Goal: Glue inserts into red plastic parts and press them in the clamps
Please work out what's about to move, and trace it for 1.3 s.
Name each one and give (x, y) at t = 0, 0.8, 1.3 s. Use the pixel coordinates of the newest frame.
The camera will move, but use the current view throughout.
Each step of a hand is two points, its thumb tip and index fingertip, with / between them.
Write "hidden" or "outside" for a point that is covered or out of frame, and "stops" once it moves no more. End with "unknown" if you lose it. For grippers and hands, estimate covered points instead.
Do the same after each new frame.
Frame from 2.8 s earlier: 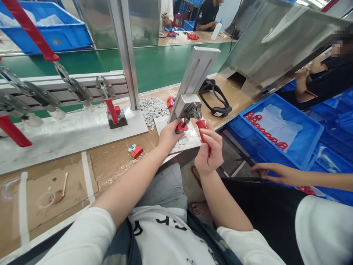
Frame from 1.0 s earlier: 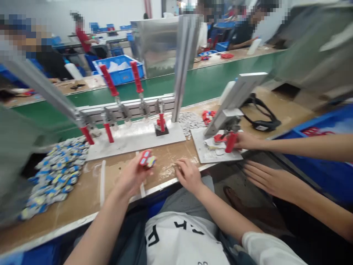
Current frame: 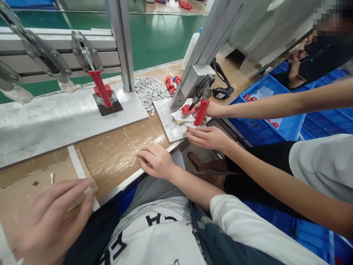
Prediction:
left hand: (97, 188)/(95, 184) (116, 186)/(113, 194) (118, 182)/(115, 189)

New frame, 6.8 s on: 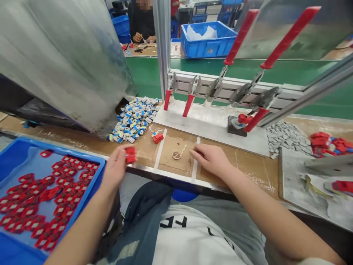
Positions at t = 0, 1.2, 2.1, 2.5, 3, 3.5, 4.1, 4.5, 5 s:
red plastic part: hidden (161, 141) (158, 151) (163, 148) (163, 149) (162, 149) (162, 149) (163, 150) (148, 156)
cotton swab: (183, 151) (181, 155) (182, 151) (182, 152) (180, 146) (172, 142) (173, 144) (172, 145) (179, 153)
right hand: (191, 152)/(198, 159) (183, 151)/(192, 157) (182, 151)/(188, 157) (182, 153)/(191, 160) (184, 143)/(190, 151) (176, 139)/(181, 148) (177, 140)/(185, 148) (176, 141)/(184, 148) (173, 142)/(181, 146)

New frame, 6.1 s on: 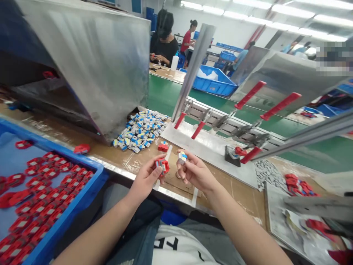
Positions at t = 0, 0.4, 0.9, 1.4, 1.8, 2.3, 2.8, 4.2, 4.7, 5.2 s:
red plastic part: (163, 166) (193, 175) (195, 188) (202, 192) (210, 193) (240, 187) (252, 163) (243, 148) (240, 149) (240, 148)
gray, blue and yellow insert: (183, 156) (202, 178) (194, 189) (201, 192) (205, 198) (222, 193) (239, 170) hidden hidden hidden
red-handled toggle clamp lever: (251, 155) (251, 155) (251, 155) (251, 155) (251, 155) (256, 154) (324, 116) (316, 161) (276, 160) (275, 158)
left hand: (163, 165)/(166, 155) (187, 173)/(186, 167) (190, 171)/(185, 186) unknown
right hand: (185, 162)/(177, 153) (203, 180)/(195, 169) (202, 194)/(195, 183) (205, 197)/(202, 185) (211, 205)/(205, 192) (273, 152)/(249, 152) (316, 110)/(283, 124) (294, 157)/(291, 150) (260, 170)/(258, 162) (273, 156)/(274, 150)

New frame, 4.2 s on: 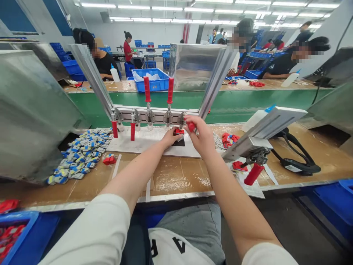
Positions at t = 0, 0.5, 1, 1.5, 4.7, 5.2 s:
red-handled toggle clamp lever: (191, 126) (184, 134) stops
red plastic part: (8, 206) (8, 206) (8, 206) (8, 206) outside (1, 207)
left hand: (183, 136)/(181, 130) (183, 136)/(182, 130) (183, 137)/(183, 131) (183, 136)/(182, 130) outside (25, 205)/(4, 203)
right hand: (185, 128)/(184, 123) (183, 146)/(179, 140) (184, 132)/(188, 125) (181, 132)/(181, 130) unknown

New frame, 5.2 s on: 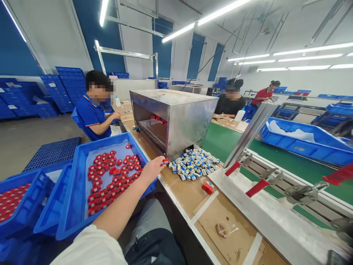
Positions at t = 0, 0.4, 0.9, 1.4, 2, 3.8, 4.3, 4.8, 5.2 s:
red plastic part with insert: (208, 188) (208, 188) (208, 188) (208, 188) outside hidden hidden hidden hidden
cotton swab: (231, 232) (231, 232) (231, 232) (231, 232) (231, 232) (231, 232) (231, 232) (231, 232) (228, 225)
red plastic part: (165, 162) (249, 206) (198, 188) (200, 181) (197, 182) (197, 182) (197, 182) (190, 182) (218, 186)
left hand: (166, 168)/(164, 160) (241, 212)/(247, 204) (201, 193)/(203, 186) (208, 192)/(208, 186) outside unknown

